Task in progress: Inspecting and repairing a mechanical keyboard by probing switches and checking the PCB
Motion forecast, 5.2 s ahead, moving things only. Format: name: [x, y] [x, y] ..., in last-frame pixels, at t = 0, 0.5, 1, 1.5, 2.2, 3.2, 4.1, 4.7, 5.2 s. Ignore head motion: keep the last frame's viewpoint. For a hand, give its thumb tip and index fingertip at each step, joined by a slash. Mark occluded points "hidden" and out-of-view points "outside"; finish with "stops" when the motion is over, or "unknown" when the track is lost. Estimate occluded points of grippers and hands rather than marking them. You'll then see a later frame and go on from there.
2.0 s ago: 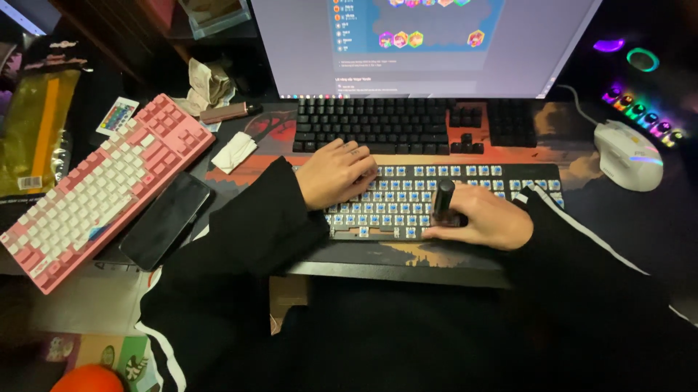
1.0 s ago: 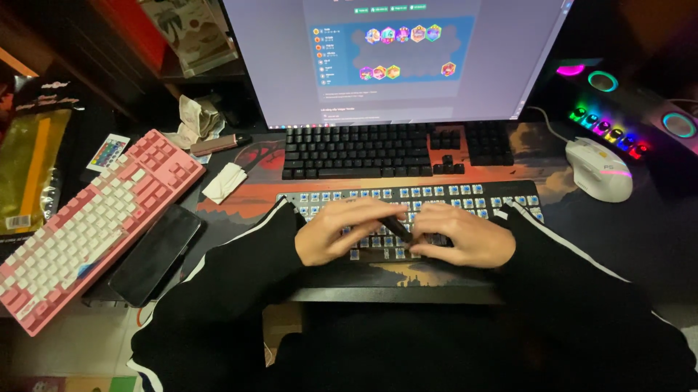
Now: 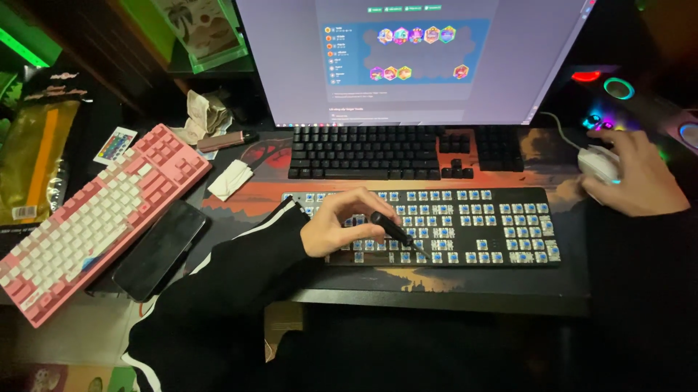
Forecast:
right hand: [587, 183]/[591, 132] [588, 177]/[592, 148] [591, 179]/[597, 140] [585, 176]/[590, 142] [580, 183]/[577, 154] [586, 177]/[581, 145] [582, 180]/[575, 154] [585, 173]/[581, 146] [586, 179]/[581, 150]

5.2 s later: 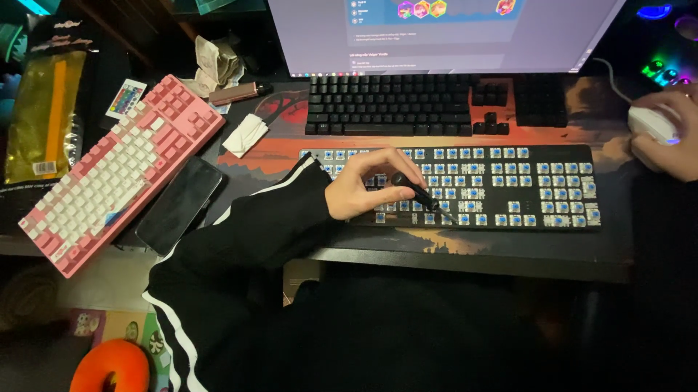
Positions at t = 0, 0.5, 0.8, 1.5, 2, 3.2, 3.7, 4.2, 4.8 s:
black-handled screwdriver: [421, 197] [413, 200] [411, 189] [414, 184] [415, 183] [411, 176] [406, 173] [410, 164] [408, 163]
left hand: [411, 192]/[416, 181] [412, 194]/[416, 188] [404, 176]/[409, 171] [406, 172]/[409, 166] [407, 169]/[410, 166] [398, 163]/[402, 158] [399, 167]/[402, 158] [401, 162]/[401, 114] [391, 157]/[407, 123]
right hand: [638, 139]/[637, 105] [634, 140]/[630, 111] [634, 140]/[633, 108] [634, 130]/[644, 93] [642, 124]/[649, 88] [641, 126]/[649, 92] [640, 125]/[652, 90] [643, 124]/[649, 91] [637, 128]/[648, 87]

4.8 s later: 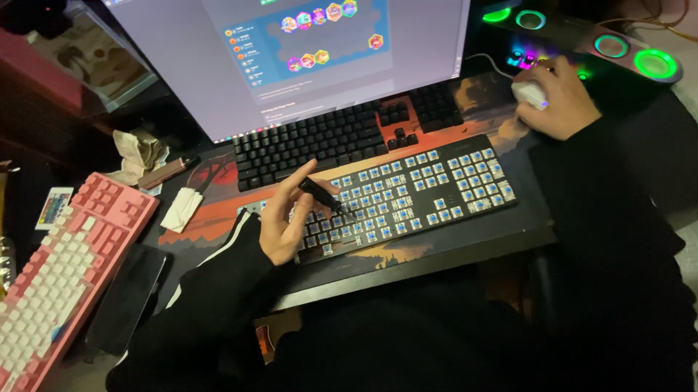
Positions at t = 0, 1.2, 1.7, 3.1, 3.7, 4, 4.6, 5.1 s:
left hand: [308, 196]/[313, 163] [318, 201]/[314, 175] [322, 204]/[316, 178] [324, 203]/[318, 180] [324, 203]/[317, 182] [322, 201]/[313, 184] [322, 201]/[314, 184] [325, 203]/[322, 176]

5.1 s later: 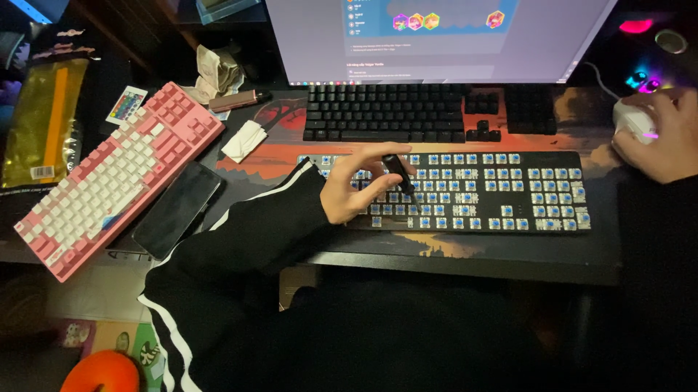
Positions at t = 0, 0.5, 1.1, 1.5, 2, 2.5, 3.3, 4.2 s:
white wired mouse: [636, 123] [625, 125] [625, 125] [633, 122] [633, 121] [627, 125] [621, 125] [626, 130]
left hand: [400, 178]/[408, 149] [390, 171]/[406, 154] [394, 177]/[396, 145] [385, 168]/[398, 159] [389, 176]/[406, 165] [388, 181]/[386, 179] [396, 182]/[403, 173] [401, 174]/[397, 159]
right hand: [621, 132]/[627, 95] [613, 135]/[611, 101] [615, 136]/[611, 103] [618, 132]/[621, 97] [620, 130]/[624, 97] [615, 134]/[613, 99] [608, 132]/[605, 100] [602, 121]/[597, 108]

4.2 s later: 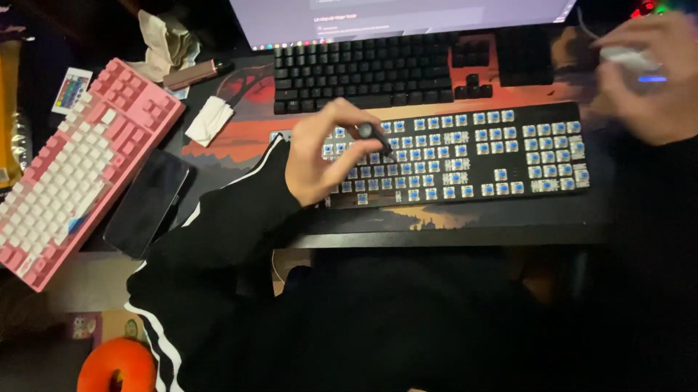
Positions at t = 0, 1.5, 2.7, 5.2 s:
black-handled screwdriver: [377, 138] [588, 94] [584, 102] [658, 154]
keyboard assembly with bare blue switches and green PCB: [430, 158] [426, 152] [419, 151] [435, 141]
white wired mouse: [633, 68] [617, 100] stops
left hand: [380, 143]/[374, 126] [327, 212]/[350, 108] [298, 133]/[261, 146] [270, 191]/[257, 142]
right hand: [605, 59]/[601, 44] [567, 103]/[573, 96] [584, 110]/[580, 87] [637, 165]/[657, 137]

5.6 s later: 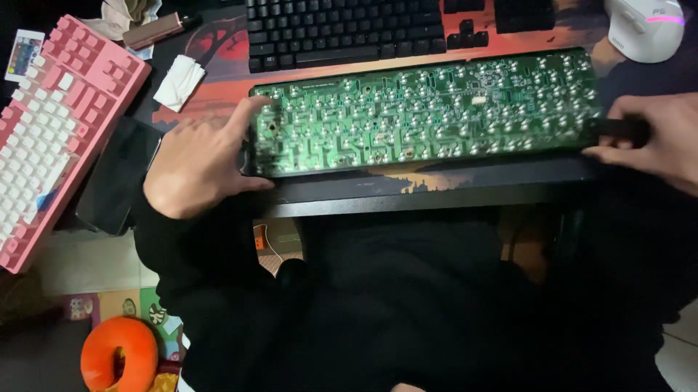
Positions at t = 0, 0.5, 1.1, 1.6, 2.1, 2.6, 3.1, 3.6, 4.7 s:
black-handled screwdriver: [617, 130] [613, 108] [617, 93] [613, 93] [610, 88] [613, 85] [624, 85] [609, 94] [697, 45]
left hand: [270, 186]/[262, 103] [281, 186]/[274, 75] [280, 183]/[266, 72] [279, 180]/[272, 78] [281, 182]/[267, 80] [283, 182]/[270, 83] [280, 182]/[266, 79] [285, 180]/[269, 79] [306, 184]/[281, 67]
right hand: [584, 153]/[610, 147] [566, 151]/[616, 125] [574, 116]/[618, 109] [572, 121]/[614, 109] [567, 120]/[613, 109] [573, 118]/[612, 104] [575, 117]/[607, 87] [575, 114]/[601, 108] outside

